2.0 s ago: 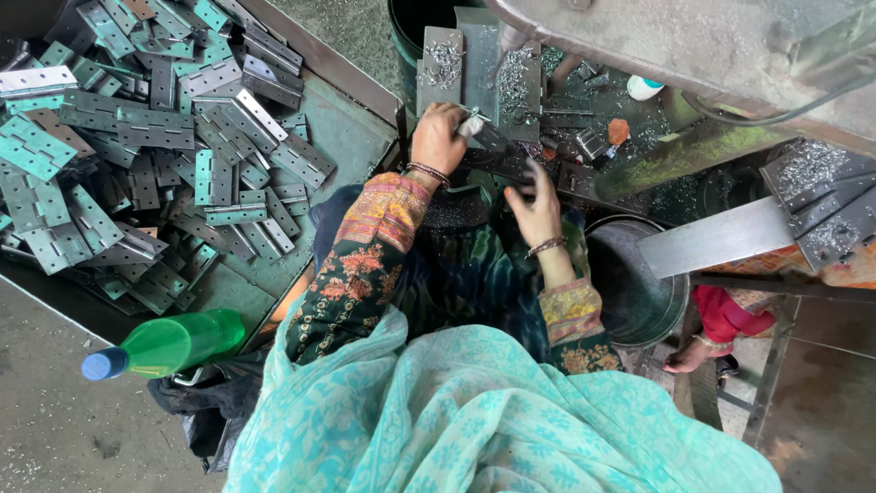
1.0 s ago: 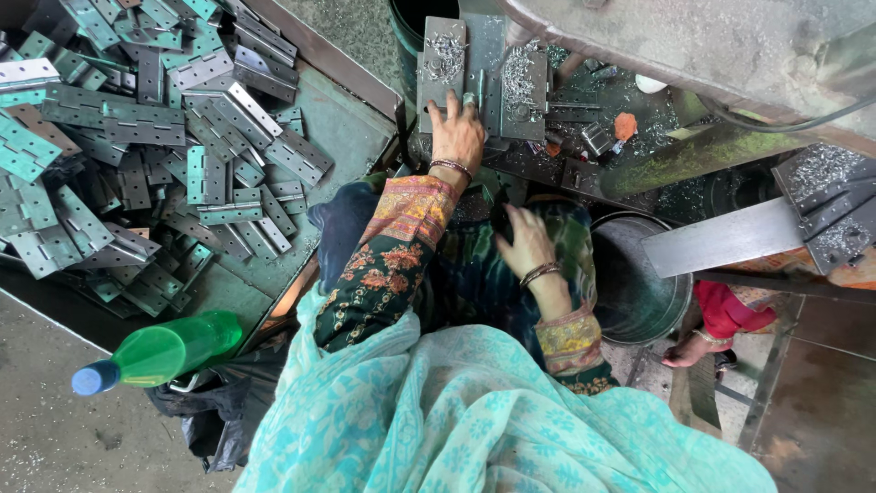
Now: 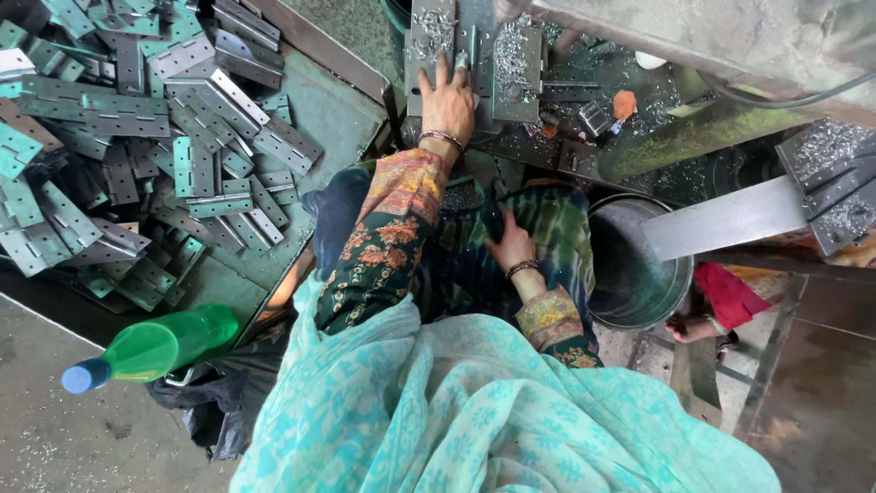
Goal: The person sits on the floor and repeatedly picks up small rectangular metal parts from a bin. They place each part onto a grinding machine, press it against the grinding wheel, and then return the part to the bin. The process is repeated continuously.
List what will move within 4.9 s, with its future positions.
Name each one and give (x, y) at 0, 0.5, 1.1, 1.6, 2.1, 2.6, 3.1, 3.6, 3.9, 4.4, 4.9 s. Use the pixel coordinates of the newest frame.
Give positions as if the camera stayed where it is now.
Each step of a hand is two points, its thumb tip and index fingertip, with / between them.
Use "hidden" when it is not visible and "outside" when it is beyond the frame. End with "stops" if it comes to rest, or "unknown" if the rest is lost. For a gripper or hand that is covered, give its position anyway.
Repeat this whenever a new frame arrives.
steel hinge: (474, 52) (480, 55) (478, 44) (475, 40) (479, 26) (470, 37) stops
steel hinge: hidden hidden hidden hidden hidden hidden hidden hidden hidden (256, 202) (323, 111)
steel hinge: (220, 201) (220, 201) (220, 201) (220, 201) (220, 201) (220, 201) (221, 201) (213, 165) (213, 165) (217, 172) (217, 172)
left hand: (471, 102)/(468, 90) (475, 104)/(470, 97) (473, 87)/(470, 80) (473, 100)/(465, 91) (480, 97)/(472, 78) (341, 141)/(328, 127) (279, 219)/(254, 205) (294, 212)/(286, 199) (285, 211)/(261, 198) (246, 200)/(200, 192) (317, 114)/(292, 60)

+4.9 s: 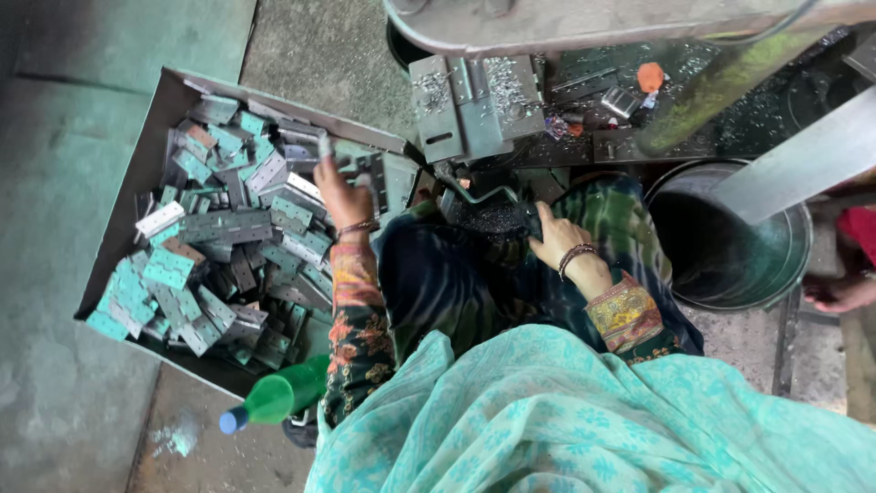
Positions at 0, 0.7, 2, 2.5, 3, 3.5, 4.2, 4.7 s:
steel hinge: (361, 178) (483, 130) (476, 94) (479, 99) (476, 84) (474, 79) (483, 131) (484, 150)
crank lever with black grip: (531, 222) (538, 222) (534, 251) (535, 242) (535, 231) (536, 246) (531, 224) (530, 221)
left hand: (358, 182)/(330, 148) (499, 157)/(495, 139) (492, 132)/(482, 119) (479, 135)/(477, 125) (488, 136)/(478, 119) (477, 131)/(474, 112) (485, 170)/(484, 143) (484, 163)/(482, 151)
right hand: (532, 240)/(544, 198) (540, 246)/(551, 202) (531, 264)/(545, 227) (537, 262)/(549, 225) (538, 253)/(551, 214) (537, 263)/(549, 224) (531, 242)/(545, 204) (529, 239)/(543, 204)

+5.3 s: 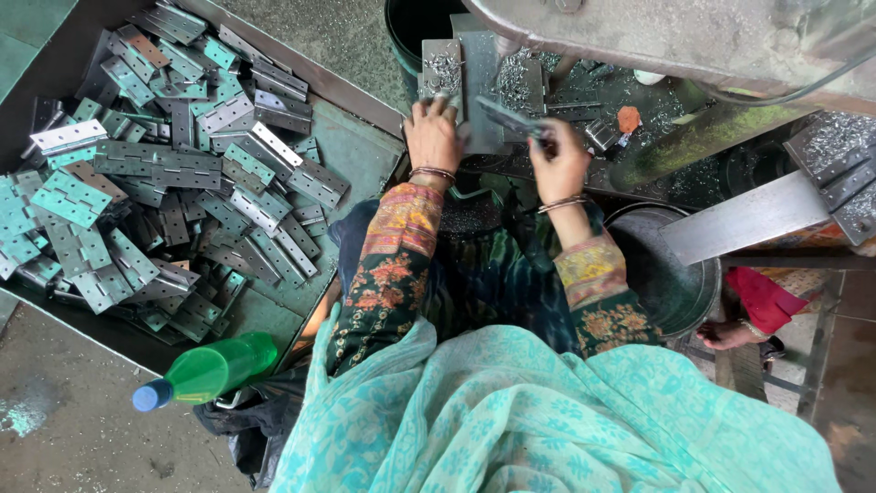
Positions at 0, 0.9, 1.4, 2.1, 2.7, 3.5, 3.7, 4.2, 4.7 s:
steel hinge: (512, 119) (473, 114) (472, 104) (476, 96) (475, 71) (467, 64) stops
crank lever with black grip: (512, 216) (509, 221) (506, 239) (506, 243) (507, 235) (510, 238) (509, 232) (505, 225) (504, 220)
left hand: (475, 124)/(464, 103) (472, 139)/(469, 134) (478, 135)/(469, 127) (469, 129)/(467, 117) (476, 124)/(469, 114) (474, 118)/(459, 103) (425, 123)/(412, 102) (312, 258)/(294, 249) (269, 252)/(246, 239)
right hand: (533, 141)/(541, 124) (506, 239)/(516, 199) (502, 256)/(517, 218) (501, 260)/(517, 222) (501, 252)/(519, 217) (508, 252)/(521, 214) (502, 242)/(516, 206) stops

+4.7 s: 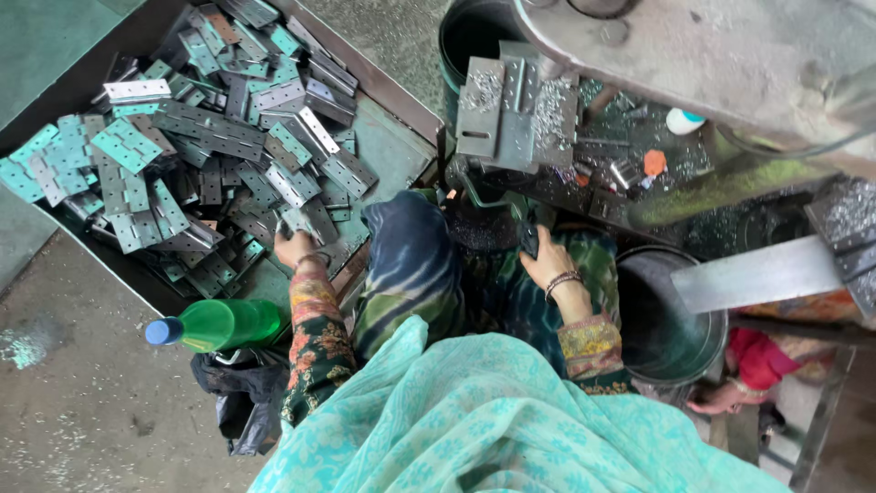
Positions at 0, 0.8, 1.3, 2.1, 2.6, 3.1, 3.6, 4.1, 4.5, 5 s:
steel hinge: (307, 225) (523, 146) (517, 143) (519, 110) (520, 111) (521, 100) (520, 88) (525, 83) (517, 132) (515, 156)
crank lever with black grip: (528, 238) (537, 237) (534, 236) (522, 251) (518, 257) (522, 253) (526, 234) (524, 244) (536, 237) (528, 242)
left hand: (299, 226)/(281, 210) (518, 178)/(522, 159) (520, 179)/(526, 159) (512, 153)/(525, 133) (515, 138)/(517, 120) (511, 125)/(511, 114) (513, 130)/(508, 122) (513, 121)/(511, 111) (506, 180)/(502, 173) (512, 172)/(505, 171)
right hand: (522, 254)/(539, 224) (525, 258)/(549, 222) (526, 258)/(546, 224) (512, 267)/(533, 239) (511, 272)/(535, 240) (515, 271)/(537, 238) (522, 260)/(541, 228) (517, 263)/(537, 233) (525, 255)/(548, 221) (518, 257)/(541, 228)

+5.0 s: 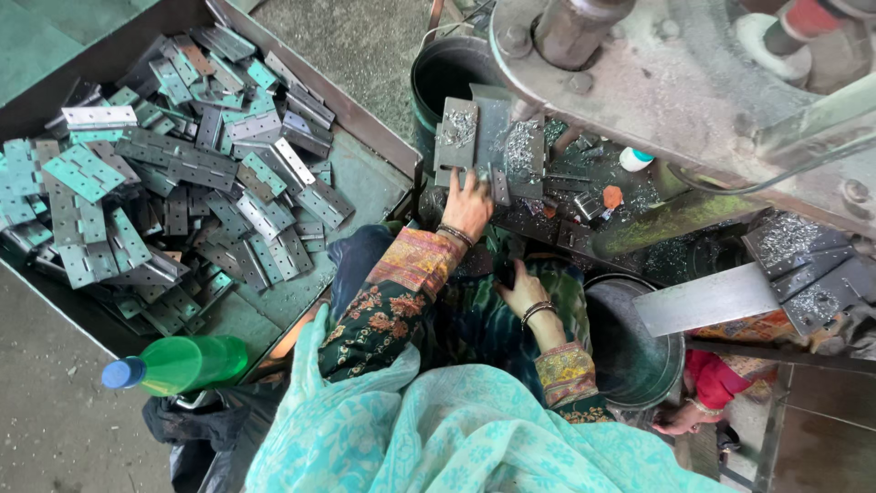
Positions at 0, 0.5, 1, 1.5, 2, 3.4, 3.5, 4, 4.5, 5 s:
steel hinge: (490, 189) (515, 204) (510, 192) (491, 181) (491, 160) (497, 136) (495, 132) stops
crank lever with black grip: (505, 271) (513, 266) (513, 266) (510, 248) (498, 283) (506, 282) (503, 286) (506, 288) (506, 276) (503, 272)
left hand: (488, 204)/(481, 203) (503, 194)/(492, 188) (465, 182)/(463, 164) (487, 204)/(483, 193) (488, 190)/(483, 184) (492, 177)/(486, 166) (494, 177)/(489, 167) (484, 169)/(475, 147) (288, 267)/(264, 253) (260, 266)/(223, 248)
right hand: (494, 285)/(515, 257) (525, 229)/(537, 210) (529, 206)/(537, 193) (506, 246)/(514, 222) (488, 299)/(510, 269) (500, 303)/(517, 270) (500, 307)/(518, 275) (497, 301)/(516, 267) (499, 292)/(514, 260) (497, 287)/(512, 256)

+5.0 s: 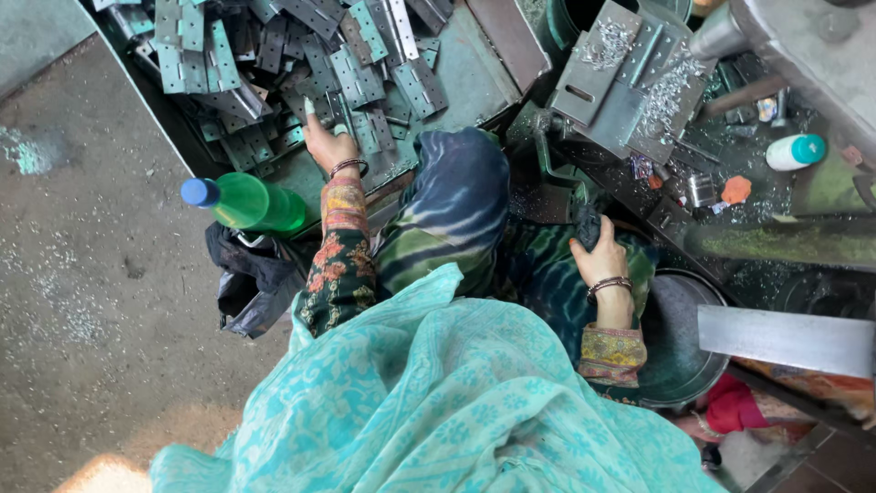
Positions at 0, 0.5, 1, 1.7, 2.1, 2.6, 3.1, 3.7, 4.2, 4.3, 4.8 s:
steel hinge: (333, 120) (514, 80) (615, 116) (619, 116) (636, 83) (649, 59) (645, 65) (652, 56) (655, 53) (644, 58) (608, 124)
crank lever with black grip: (587, 227) (589, 228) (590, 226) (588, 228) (567, 244) (579, 238) (582, 231) (586, 229) (574, 245) (580, 234) (585, 229)
left hand: (337, 134)/(306, 103) (496, 81)/(497, 37) (583, 143)/(592, 129) (601, 135)/(599, 132) (611, 127)/(608, 122) (623, 108)/(621, 97) (616, 106)/(616, 96) (623, 105)/(621, 95) (612, 106)/(615, 96) (611, 108)/(613, 101) (585, 161)/(585, 149)
right hand: (574, 241)/(603, 213) (571, 241)/(605, 214) (575, 242)/(611, 214) (575, 244)/(608, 217) (552, 248)/(586, 227) (565, 251)/(597, 226) (569, 249)/(599, 226) (572, 247)/(602, 225) (560, 251)/(595, 231) (565, 244)/(599, 224) (571, 241)/(603, 218)

